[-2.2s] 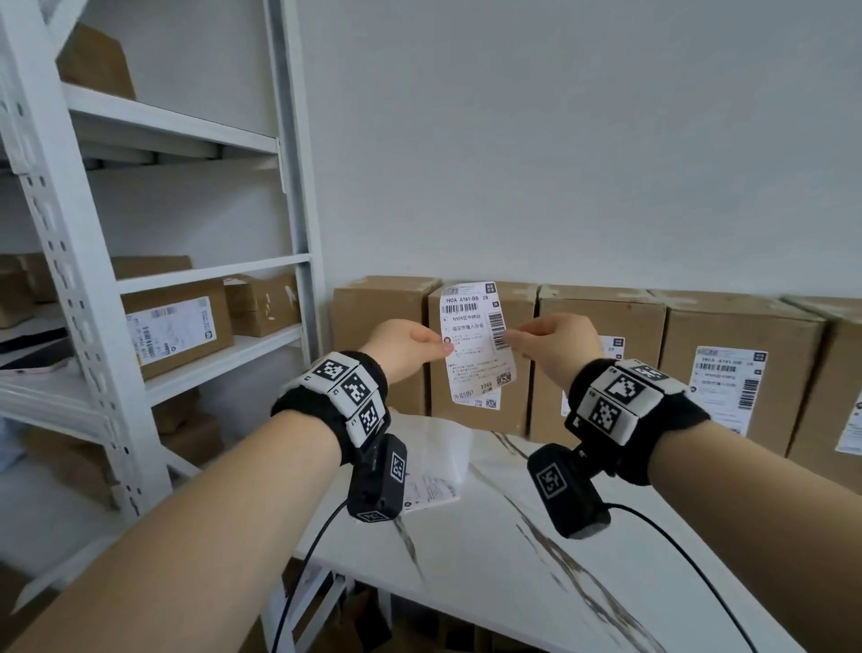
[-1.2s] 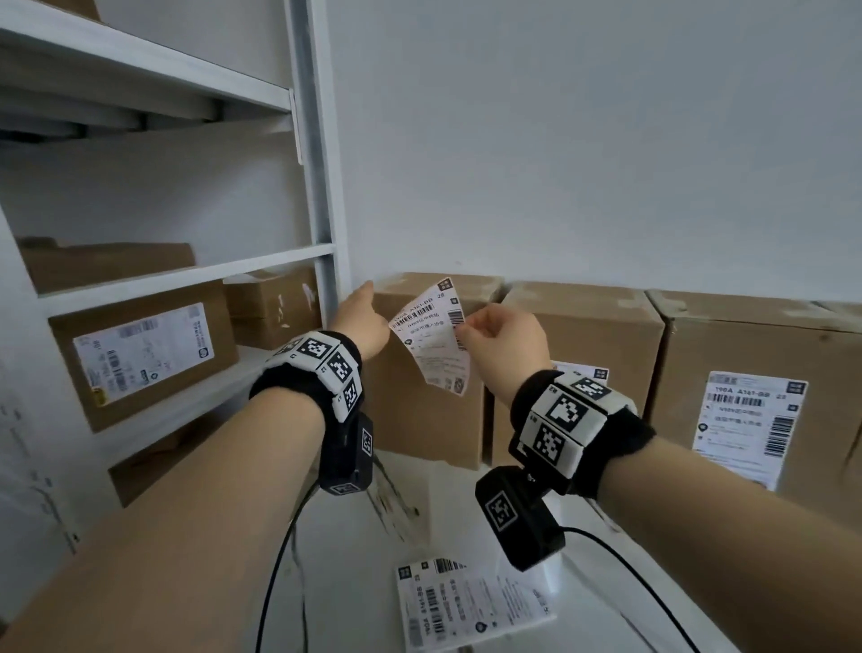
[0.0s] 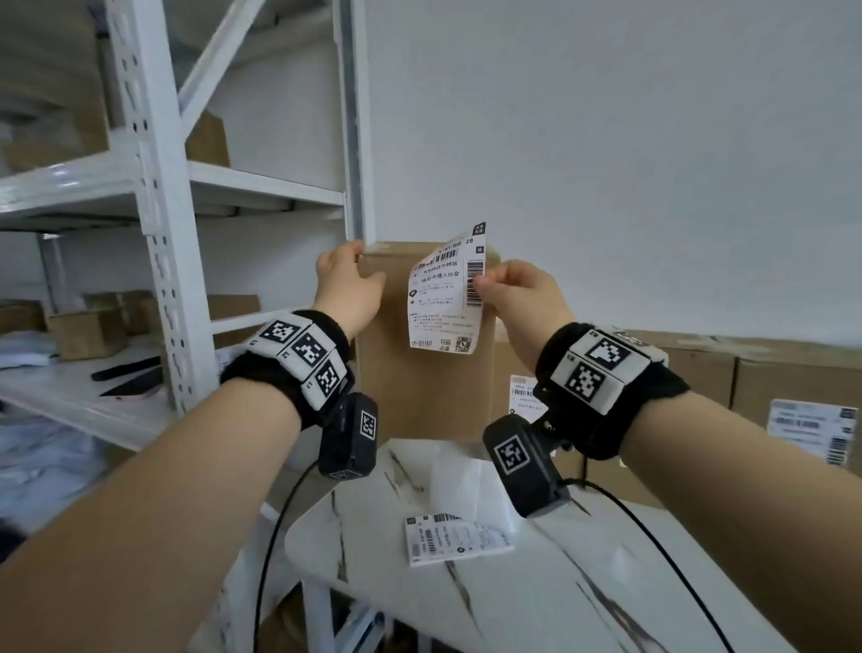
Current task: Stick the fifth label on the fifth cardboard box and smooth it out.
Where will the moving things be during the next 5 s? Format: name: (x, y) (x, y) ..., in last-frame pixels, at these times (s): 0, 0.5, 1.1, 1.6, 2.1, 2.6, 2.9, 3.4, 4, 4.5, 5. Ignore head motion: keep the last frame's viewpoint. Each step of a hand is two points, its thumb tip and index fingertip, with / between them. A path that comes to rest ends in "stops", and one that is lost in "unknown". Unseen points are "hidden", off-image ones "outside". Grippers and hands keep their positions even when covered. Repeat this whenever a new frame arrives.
white printed shipping label: (446, 295) (665, 307) (854, 424) outside (828, 495) (806, 502) (816, 506) (818, 504) (838, 501) (825, 503) (822, 507)
tall brown cardboard box: (423, 347) (627, 412) (829, 533) (812, 529) (813, 525) (815, 528) (813, 527) (806, 524) (813, 526) (811, 524) (808, 522)
left hand: (376, 269)/(357, 240) (558, 276)/(532, 247) (730, 400)/(708, 356) (758, 444)/(701, 355) (759, 453)/(711, 356) (777, 379)/(721, 355) (804, 438)/(721, 361) (784, 432)/(718, 362) (811, 432)/(721, 363) (806, 431)/(722, 364) (786, 427)/(718, 364)
right hand: (475, 283)/(484, 290) (707, 287)/(735, 301) outside outside outside/(859, 502) (849, 485)/(838, 497) (853, 484)/(842, 498) (859, 481)/outside outside outside outside

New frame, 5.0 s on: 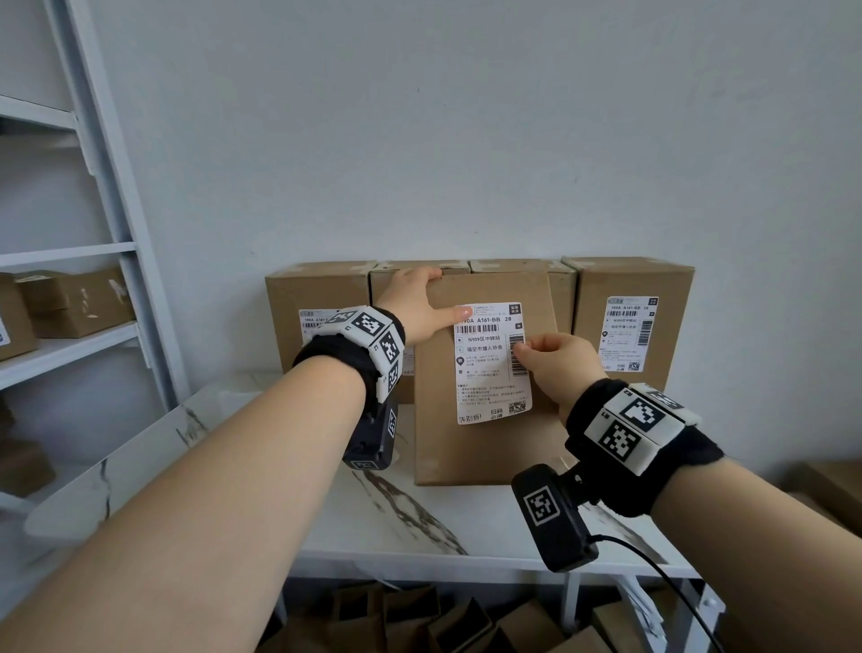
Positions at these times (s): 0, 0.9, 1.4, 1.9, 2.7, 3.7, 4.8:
left hand: (469, 309)/(437, 271) (460, 316)/(437, 270) (460, 317)/(438, 272) (467, 310)/(437, 272) (478, 348)/(438, 275) (473, 378)/(438, 275) (463, 344)/(439, 276)
right hand: (514, 341)/(518, 355) (497, 364)/(518, 359) (508, 350)/(560, 322) (474, 311)/(531, 266) (503, 341)/(536, 265) (478, 393)/(537, 297) (467, 374)/(556, 287)

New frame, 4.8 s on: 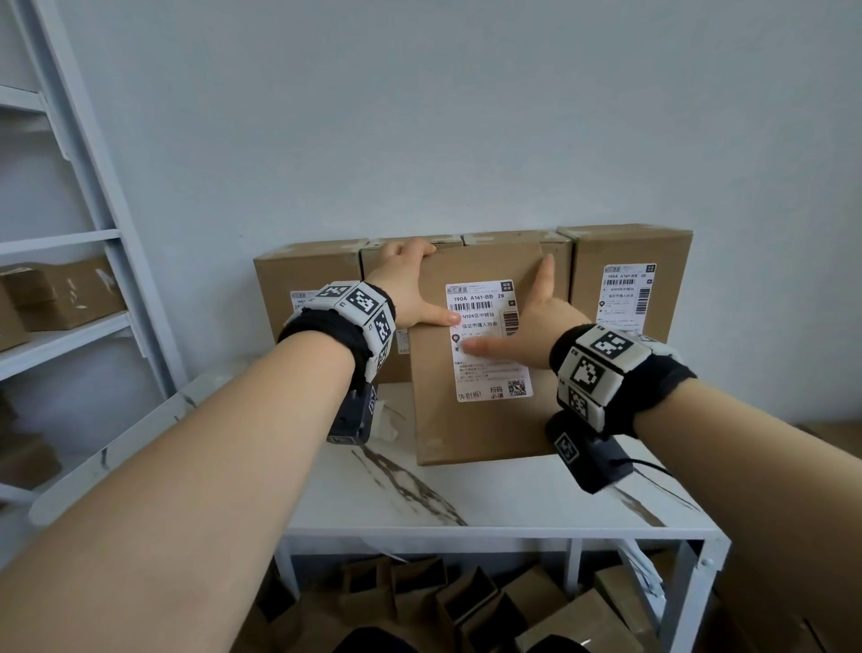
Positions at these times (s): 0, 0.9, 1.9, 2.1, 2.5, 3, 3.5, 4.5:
left hand: (456, 318)/(430, 249) (457, 286)/(427, 253) (475, 340)/(425, 256) (475, 340)/(425, 257) (474, 340)/(425, 256) (472, 340)/(427, 254) (467, 314)/(425, 254) (477, 344)/(427, 251)
right hand: (461, 348)/(550, 256) (477, 291)/(533, 295) (469, 372)/(557, 275) (453, 392)/(544, 277) (475, 406)/(545, 280) (506, 347)/(539, 320) (492, 271)/(538, 303) (504, 369)/(551, 304)

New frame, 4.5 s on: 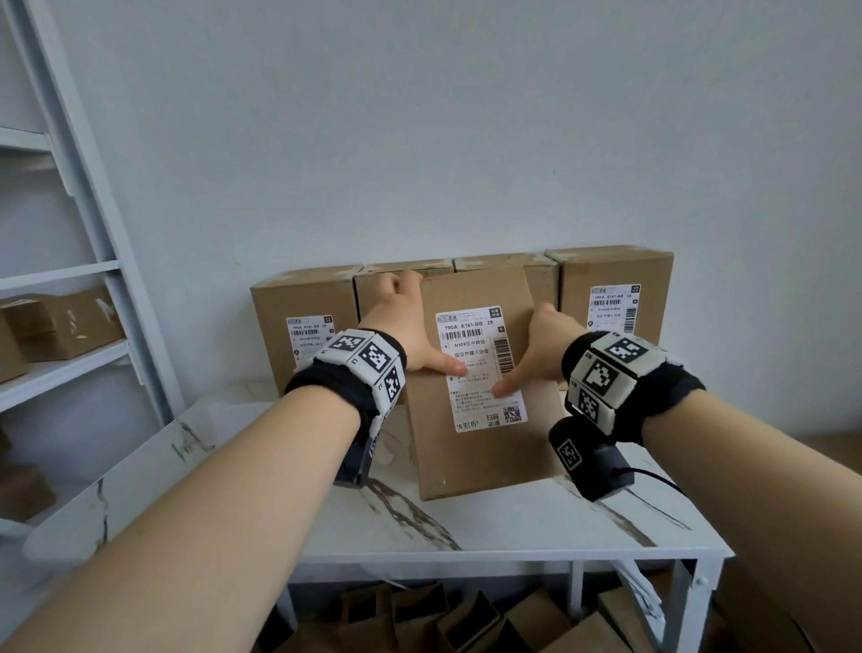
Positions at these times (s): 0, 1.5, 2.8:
white printed shipping label: (481, 369) (145, 346) (214, 353)
tall brown cardboard box: (481, 381) (146, 333) (216, 345)
left hand: (467, 369)/(417, 279) (108, 269)/(54, 243) (202, 317)/(163, 287)
right hand: (493, 392)/(538, 327) (212, 307)/(219, 314) (258, 340)/(264, 353)

